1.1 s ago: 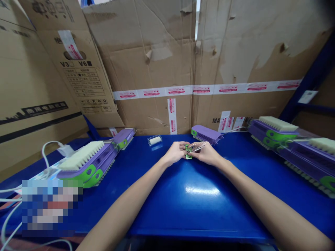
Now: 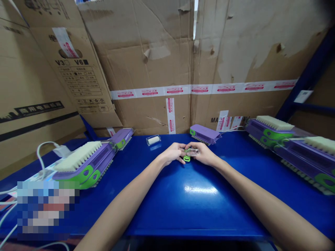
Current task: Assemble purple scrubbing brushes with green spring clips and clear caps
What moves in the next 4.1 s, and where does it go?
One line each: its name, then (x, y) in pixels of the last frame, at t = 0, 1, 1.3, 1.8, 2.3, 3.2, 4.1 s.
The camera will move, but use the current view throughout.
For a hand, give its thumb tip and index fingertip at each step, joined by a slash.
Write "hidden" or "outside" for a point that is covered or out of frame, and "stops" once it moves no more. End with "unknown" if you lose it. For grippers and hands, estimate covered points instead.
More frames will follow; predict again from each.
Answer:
green clip with metal spring: (187, 155) (188, 154) (187, 152) (186, 147) (191, 141) (225, 130) (217, 132)
purple scrubbing brush: (205, 134) (205, 134) (205, 134) (205, 134) (205, 134) (205, 134) (193, 139)
left hand: (190, 156)/(194, 150) (190, 156)/(194, 150) (188, 154)/(190, 146) (184, 147)/(185, 144) (188, 143)/(189, 144) (186, 149)/(187, 143) (190, 150)/(183, 136)
right hand: (187, 154)/(187, 152) (186, 156)/(186, 151) (187, 155)/(185, 147) (184, 152)/(184, 140) (188, 142)/(187, 139) (222, 128)/(223, 129) (214, 129)/(213, 129)

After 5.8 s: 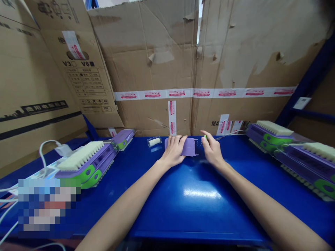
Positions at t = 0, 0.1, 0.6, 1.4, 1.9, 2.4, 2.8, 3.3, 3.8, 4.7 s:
green clip with metal spring: (205, 139) (201, 141) (190, 141) (190, 142) (192, 140) (189, 141) (188, 140) (185, 138) (200, 131) hidden
purple scrubbing brush: (182, 146) (183, 146) (180, 144) (177, 143) (176, 144) (176, 143) (176, 142) (178, 141) (192, 141) (186, 141)
left hand: (185, 152)/(186, 136) (187, 153)/(188, 136) (184, 148)/(180, 135) (179, 148)/(181, 136) (179, 148)/(180, 136) (181, 148)/(180, 135) (181, 147)/(180, 135) (183, 145)/(176, 133) (165, 140)/(162, 133) (157, 131)/(159, 136)
right hand: (203, 138)/(200, 132) (199, 140)/(197, 132) (192, 146)/(190, 137) (191, 148)/(190, 137) (192, 144)/(193, 137) (191, 145)/(190, 142) (190, 145)/(187, 143) (188, 146)/(185, 143) (202, 136)/(206, 125) (194, 147)/(193, 137)

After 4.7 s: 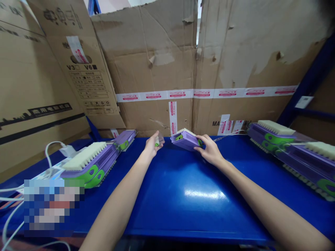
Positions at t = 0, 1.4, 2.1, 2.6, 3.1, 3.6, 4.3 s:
purple scrubbing brush: (187, 141) (190, 146) stops
clear cap with white roller: (159, 142) (173, 145) (173, 144) (174, 145) (173, 145) stops
left hand: (158, 131)/(160, 136) (176, 144)/(174, 139) (176, 143)/(176, 138) (176, 144)/(174, 139) (178, 145)/(176, 141) (177, 143)/(177, 139) (176, 143)/(176, 135)

